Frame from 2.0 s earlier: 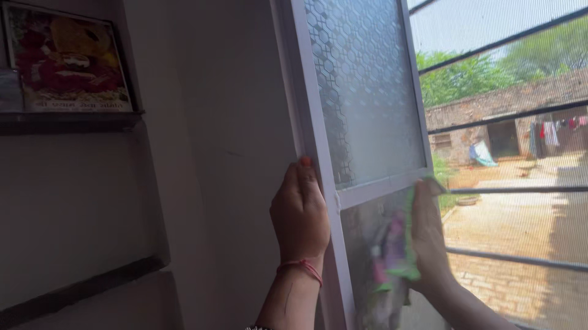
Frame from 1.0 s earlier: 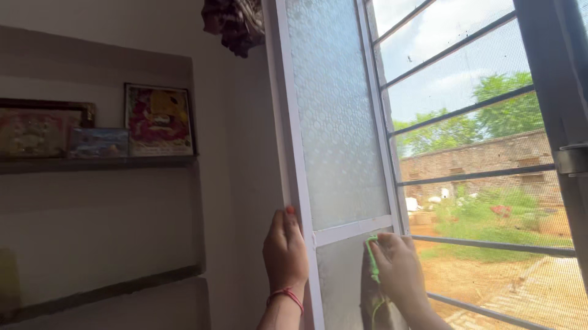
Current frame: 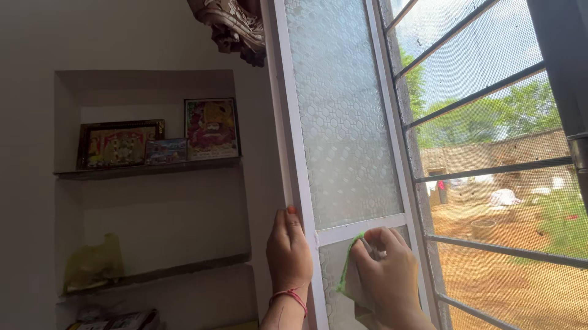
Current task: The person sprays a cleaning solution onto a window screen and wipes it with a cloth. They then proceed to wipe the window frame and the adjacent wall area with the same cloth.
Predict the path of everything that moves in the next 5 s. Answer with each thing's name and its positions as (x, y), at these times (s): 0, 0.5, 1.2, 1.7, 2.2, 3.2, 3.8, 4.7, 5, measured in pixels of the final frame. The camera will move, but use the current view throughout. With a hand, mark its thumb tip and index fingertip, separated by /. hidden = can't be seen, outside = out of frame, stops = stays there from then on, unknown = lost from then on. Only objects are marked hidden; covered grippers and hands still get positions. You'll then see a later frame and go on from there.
green-edged cleaning cloth: (356, 275) (374, 281) (301, 281) (335, 302) (351, 289) (350, 304) (374, 329) outside (367, 305)
frosted glass window panel: (356, 228) (362, 227) (356, 225) (344, 218) (345, 220) (347, 241) (347, 242) (347, 264) (349, 261)
left hand: (290, 209)/(301, 221) (298, 207)/(307, 224) (281, 210)/(309, 212) (283, 229)/(300, 227) (295, 266)/(311, 288) (281, 298)/(292, 292) (282, 312)/(299, 314) (281, 319)/(294, 318) (282, 317)/(291, 312)
right hand: (357, 242)/(367, 239) (385, 248)/(393, 247) (295, 253)/(313, 211) (318, 318)/(332, 280) (347, 258)/(366, 224) (344, 284)/(365, 251) (367, 315)/(379, 278) outside/(337, 321) (364, 284)/(390, 252)

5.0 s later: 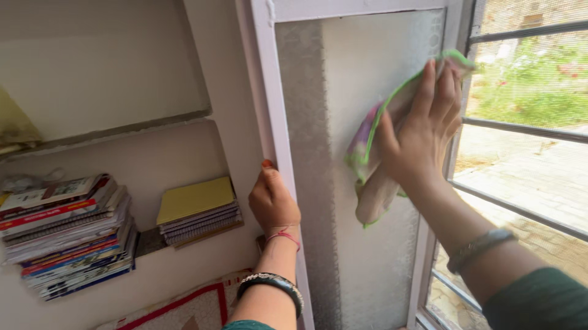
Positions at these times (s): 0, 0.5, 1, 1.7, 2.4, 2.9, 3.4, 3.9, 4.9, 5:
green-edged cleaning cloth: (386, 142) (401, 199) (399, 211) (314, 207) (343, 245) (439, 147) (439, 160) (335, 230) (432, 212) (435, 219)
frosted glass window panel: (360, 92) (365, 149) (365, 159) (367, 135) (366, 85) (373, 66) (366, 93) (375, 151) (364, 183) (364, 189)
left hand: (269, 166)/(277, 162) (267, 162)/(278, 159) (266, 159)/(282, 158) (268, 164)/(283, 167) (289, 158)/(266, 154) (311, 184)/(292, 194) (301, 195)/(291, 201) (302, 194)/(301, 206) (309, 274)/(297, 263) (308, 272)/(299, 263)
right hand: (384, 117)/(435, 66) (393, 183)/(421, 141) (392, 197)/(417, 155) (307, 174)/(309, 162) (351, 220)/(350, 207) (417, 187)/(433, 133) (425, 186)/(452, 146) (328, 254)/(326, 230) (413, 224)/(436, 198) (415, 231)/(440, 203)

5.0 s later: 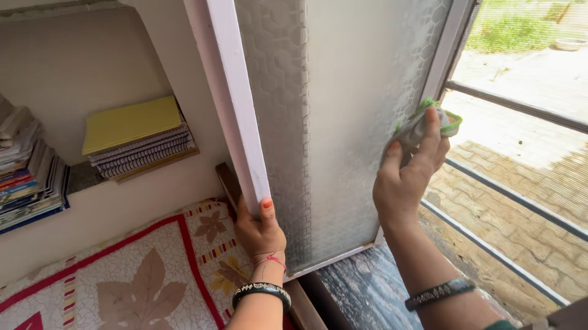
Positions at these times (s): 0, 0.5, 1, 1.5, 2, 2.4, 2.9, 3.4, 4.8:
green-edged cleaning cloth: (423, 128) (387, 196) (342, 258) (360, 248) (314, 253) (372, 222) (401, 185) (371, 244) outside
frosted glass window panel: (338, 96) (335, 124) (340, 133) (328, 138) (329, 149) (327, 139) (331, 147) (330, 151) outside
left hand: (268, 198)/(259, 188) (262, 196)/(251, 182) (267, 194)/(257, 182) (259, 196)/(255, 186) (263, 196)/(253, 180) (262, 196)/(249, 179) (262, 200)/(248, 180) (259, 202)/(253, 185) unknown
right hand: (395, 145)/(432, 108) (392, 186)/(416, 178) (330, 239)/(345, 248) (361, 226)/(372, 230) (371, 239)/(377, 240) (403, 211)/(406, 210) (402, 184)/(409, 181) (349, 231)/(353, 234) unknown

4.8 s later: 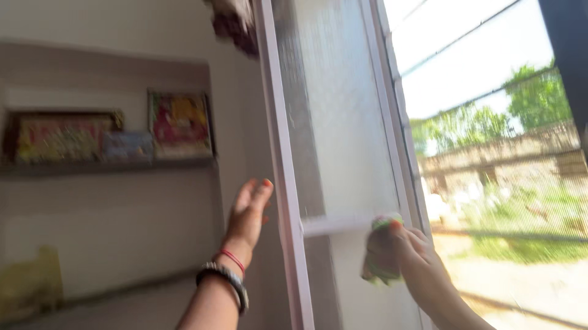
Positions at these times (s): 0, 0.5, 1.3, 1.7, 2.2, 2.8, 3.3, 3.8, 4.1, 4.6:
green-edged cleaning cloth: (382, 249) (341, 209) (310, 191) (297, 211) (293, 89) (339, 225) (444, 231) (347, 234) (392, 235) (423, 258)
frosted glass window panel: (347, 215) (333, 126) (327, 125) (326, 126) (326, 135) (348, 164) (387, 158) (418, 141) (404, 159) (414, 157)
left hand: (267, 180)/(253, 179) (276, 164)/(283, 172) (270, 171)/(286, 180) (245, 188)/(285, 191) (256, 186)/(309, 188) (305, 173)/(320, 186) (389, 199)/(378, 197) (330, 178)/(333, 206) (375, 181)/(370, 205) (397, 198)/(428, 222)
right hand: (396, 228)/(381, 232) (334, 215)/(342, 206) (311, 180)/(320, 175) (311, 230)/(304, 214) (286, 88)/(285, 73) (333, 246)/(327, 221) (419, 206)/(417, 191) (423, 156)/(450, 117) (395, 176)/(425, 149) (418, 180)/(433, 165)

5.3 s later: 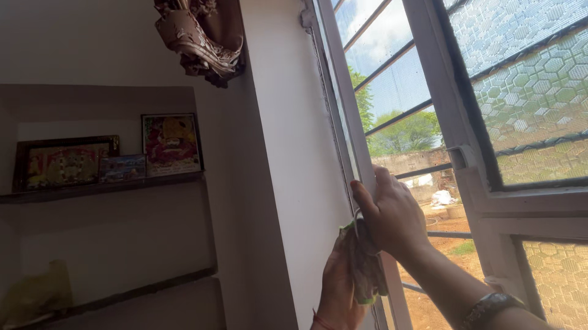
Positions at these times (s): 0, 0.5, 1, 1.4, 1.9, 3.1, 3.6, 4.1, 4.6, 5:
green-edged cleaning cloth: (362, 261) (357, 238) (363, 257) (329, 269) (361, 256) (343, 273) (335, 264) (337, 276) (338, 261) (333, 285)
frosted glass window panel: (360, 179) (366, 179) (360, 178) (360, 179) (356, 176) (342, 191) (336, 193) (338, 215) stops
left hand: (347, 234)/(365, 226) (346, 196)/(348, 196) (342, 222)/(361, 222) (311, 226)/(321, 237) (357, 232)/(341, 192) (338, 240)/(333, 248) (337, 229)/(324, 210) (331, 247)/(327, 233) (338, 255)/(312, 231) (336, 233)/(322, 231)
right hand: (357, 184)/(373, 172) (366, 192)/(380, 188) (356, 192)/(374, 177) (348, 192)/(369, 176) (347, 191)/(367, 175) (331, 189)/(330, 144) (328, 190)/(327, 145) (329, 197)/(324, 149) (326, 196)/(322, 153) (322, 198)/(322, 160)

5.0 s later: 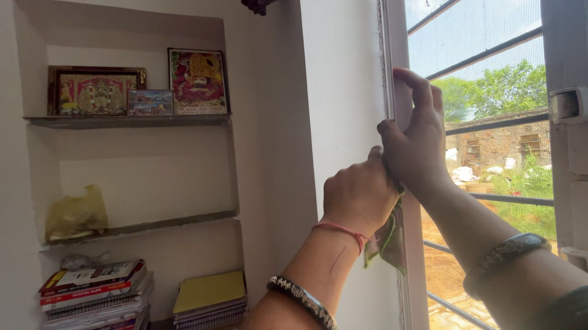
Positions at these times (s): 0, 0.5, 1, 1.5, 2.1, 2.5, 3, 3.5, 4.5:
green-edged cleaning cloth: (388, 229) (394, 225) (383, 199) (383, 198) (387, 211) (383, 208) (388, 219) (377, 217) (382, 225)
frosted glass window panel: (402, 147) (401, 145) (403, 146) (400, 143) (402, 140) (401, 141) (401, 141) (401, 133) (401, 141)
left hand: (400, 170)/(379, 169) (392, 184)/(383, 191) (394, 180)/(356, 130) (365, 158)/(377, 147) (369, 158)/(389, 151) (363, 172)/(366, 156) (374, 177)/(387, 168) (371, 166)/(394, 168) (364, 176)/(380, 167)
right hand: (388, 126)/(398, 74) (386, 126)/(398, 76) (387, 128)/(397, 81) (385, 127)/(396, 81) (383, 131)/(393, 82) (382, 129)/(393, 82) stops

